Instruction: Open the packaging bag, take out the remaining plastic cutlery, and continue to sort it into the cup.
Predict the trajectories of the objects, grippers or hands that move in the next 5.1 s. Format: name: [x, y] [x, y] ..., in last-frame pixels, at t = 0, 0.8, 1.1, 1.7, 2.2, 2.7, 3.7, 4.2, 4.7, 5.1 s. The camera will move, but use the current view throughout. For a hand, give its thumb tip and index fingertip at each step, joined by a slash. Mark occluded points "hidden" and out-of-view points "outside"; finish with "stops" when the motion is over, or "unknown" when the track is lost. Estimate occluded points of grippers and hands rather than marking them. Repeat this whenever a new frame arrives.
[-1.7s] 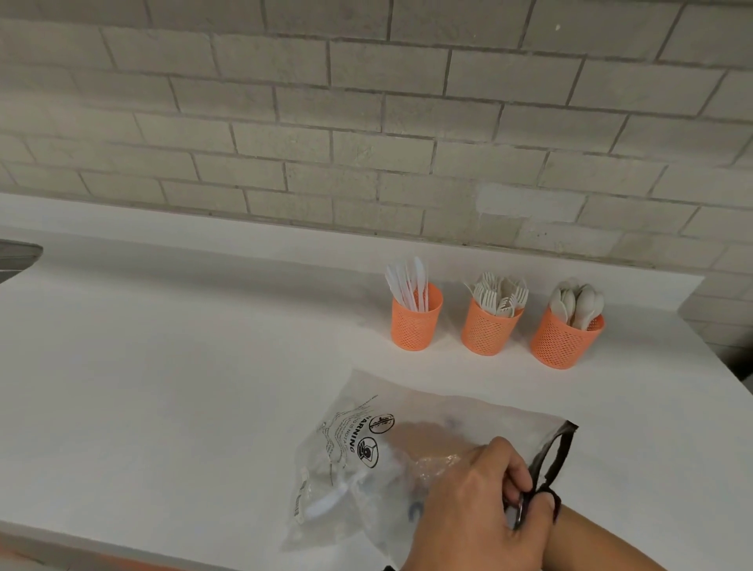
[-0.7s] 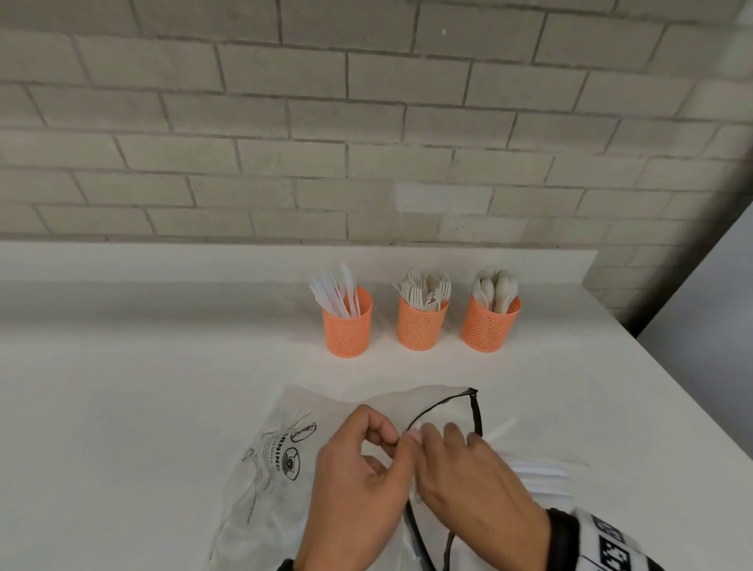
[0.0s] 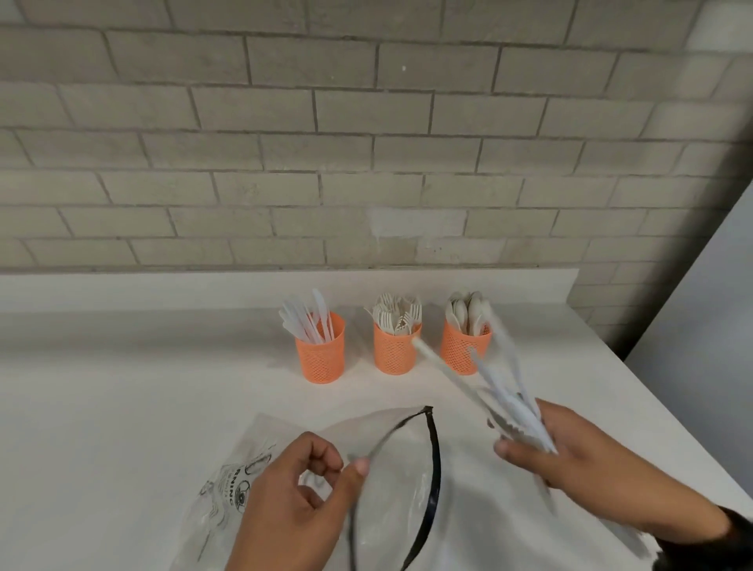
clear plastic zip bag: [329, 500] [321, 467] stops
bunch of mixed white plastic cutlery: [512, 406] [408, 327] [393, 323] [380, 337] [378, 358] [385, 365] [357, 358] [327, 372] [244, 403] [265, 408]
small bunch of white plastic knives: hidden hidden hidden hidden [455, 291] [454, 270] [405, 355] [383, 329] [356, 287] [478, 336]
left hand: [369, 461]/[341, 468] [426, 414]/[400, 333] [404, 357]/[395, 332] [401, 370]/[398, 362] [411, 406]/[397, 401] [416, 409]/[406, 400] [383, 379]/[387, 355] [361, 384]/[356, 404] [275, 417]/[279, 425] [293, 432]/[299, 436]
right hand: [491, 437]/[496, 432] [375, 334]/[361, 343] [357, 346]/[349, 347] [422, 285]/[384, 283] [424, 242]/[424, 259] [507, 189]/[496, 210] [388, 331]/[387, 337] [388, 275]/[378, 296] [339, 245]/[340, 258] [447, 333]/[460, 345]

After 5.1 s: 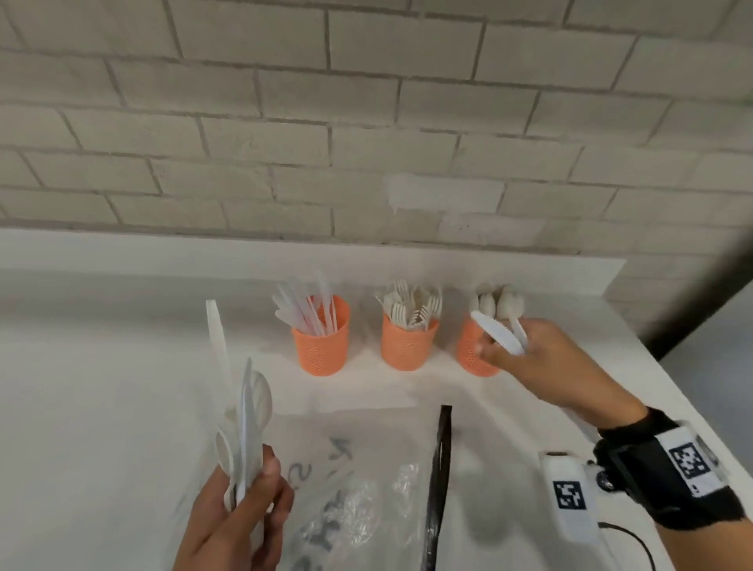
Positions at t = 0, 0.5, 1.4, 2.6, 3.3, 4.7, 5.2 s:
bunch of mixed white plastic cutlery: [244, 436] [285, 468] [156, 568] [359, 533] [433, 559] [285, 513] [277, 501]
small bunch of white plastic knives: [518, 353] [538, 480] [327, 263] hidden hidden hidden hidden
a few white plastic knives: hidden hidden hidden outside outside [418, 331] [327, 279]
left hand: [278, 465]/[283, 476] [314, 512]/[314, 530] outside outside outside [309, 544]/[340, 543] unknown
right hand: [477, 345]/[493, 361] [517, 482]/[540, 504] [316, 238]/[311, 254] outside outside [454, 261]/[434, 276] [324, 253]/[316, 255]

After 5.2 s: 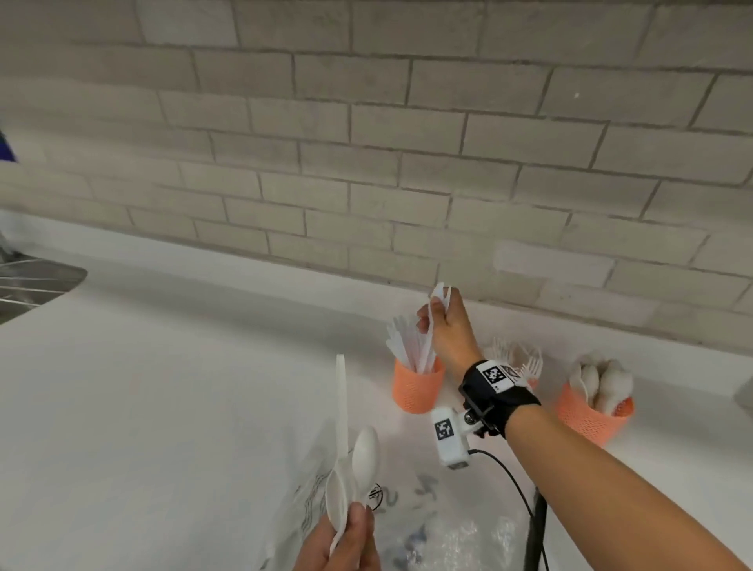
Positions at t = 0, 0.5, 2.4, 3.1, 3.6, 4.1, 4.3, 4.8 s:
bunch of mixed white plastic cutlery: [401, 494] [392, 486] outside [424, 488] [462, 475] [488, 488] [494, 500] [583, 345]
white plastic spoons: hidden hidden [594, 489] [606, 372] hidden hidden hidden hidden
right hand: [436, 300]/[429, 301] [445, 349]/[442, 347] [587, 500]/[579, 500] [599, 354]/[612, 336] [527, 411]/[520, 403] [497, 477]/[491, 450] [506, 478]/[486, 452] [606, 327]/[595, 332]

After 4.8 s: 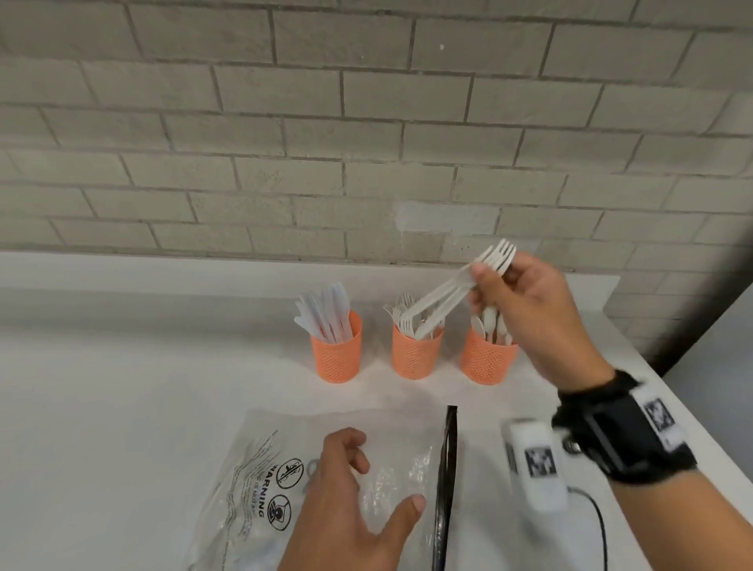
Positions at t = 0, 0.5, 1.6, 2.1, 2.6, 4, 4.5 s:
bunch of mixed white plastic cutlery: [459, 286] [430, 293] hidden hidden hidden hidden hidden
left hand: [426, 513]/[372, 440] outside/[413, 525] unknown
right hand: [475, 266]/[468, 273] [429, 272]/[433, 254] unknown

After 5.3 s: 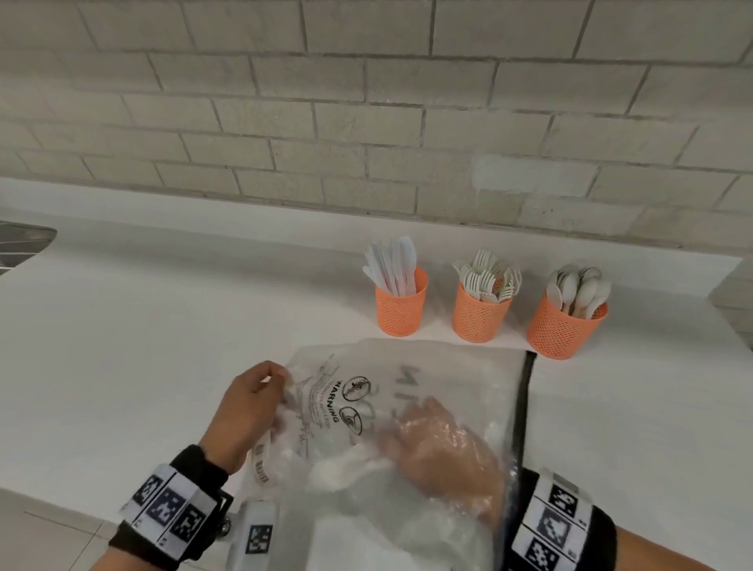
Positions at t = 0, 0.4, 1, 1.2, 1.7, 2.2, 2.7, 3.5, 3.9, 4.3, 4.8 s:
clear plastic zip bag: [394, 441] [381, 447] [393, 413] stops
bunch of mixed white plastic cutlery: [359, 465] [451, 452] [584, 349] [476, 346] [447, 349] [435, 348] [456, 346] [448, 341] [461, 351] [449, 314] [430, 312]
white plastic forks: hidden hidden hidden hidden hidden hidden [514, 328] [510, 322] [527, 329] [500, 325] [533, 314]
left hand: [277, 376]/[290, 389] [272, 371]/[280, 399] [365, 356]/[351, 355] [511, 405]/[479, 359] [481, 341]/[501, 365] [463, 318]/[481, 339] [504, 340]/[504, 373] [495, 350]/[495, 373] [497, 360]/[495, 378] [494, 319]/[498, 321] [474, 320]/[480, 334]
right hand: [406, 441]/[399, 432] [505, 460]/[476, 439] [571, 403]/[576, 415] [461, 382]/[458, 375] [438, 446]/[456, 336] [510, 365]/[491, 347] [531, 300]/[508, 307] [528, 293]/[500, 295] [538, 299]/[525, 310] [501, 297]/[488, 305] [515, 301]/[516, 298]

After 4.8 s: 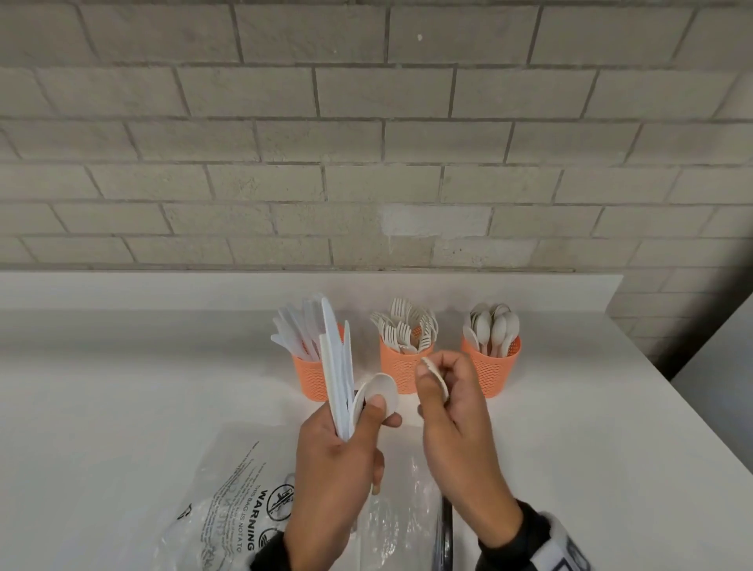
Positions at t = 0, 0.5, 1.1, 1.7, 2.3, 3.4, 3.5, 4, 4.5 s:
bunch of mixed white plastic cutlery: [341, 383] [387, 404] [377, 401] [374, 409] [361, 412] [323, 396] [320, 395] [337, 397] [345, 406]
white plastic forks: [437, 379] [430, 410] [428, 352] [426, 362] [428, 366] [404, 311] [397, 322] hidden hidden
white plastic spoon: [376, 406] [388, 424] [402, 446] [392, 475] [371, 473] [344, 442] [343, 446] [370, 448] [497, 307]
left hand: [380, 393]/[390, 407] [413, 442]/[428, 447] [389, 440]/[397, 437] [403, 464]/[404, 461] [381, 442]/[395, 470] [341, 424]/[358, 443] [339, 425]/[358, 444] [366, 419]/[382, 430] [368, 446]/[384, 463]
right hand: [417, 368]/[417, 365] [391, 437]/[398, 425] [422, 315]/[426, 326] [418, 325]/[438, 335] [436, 322]/[441, 333] [403, 295]/[402, 300] [395, 309]/[408, 301] [368, 418]/[372, 431] [523, 278]/[529, 267]

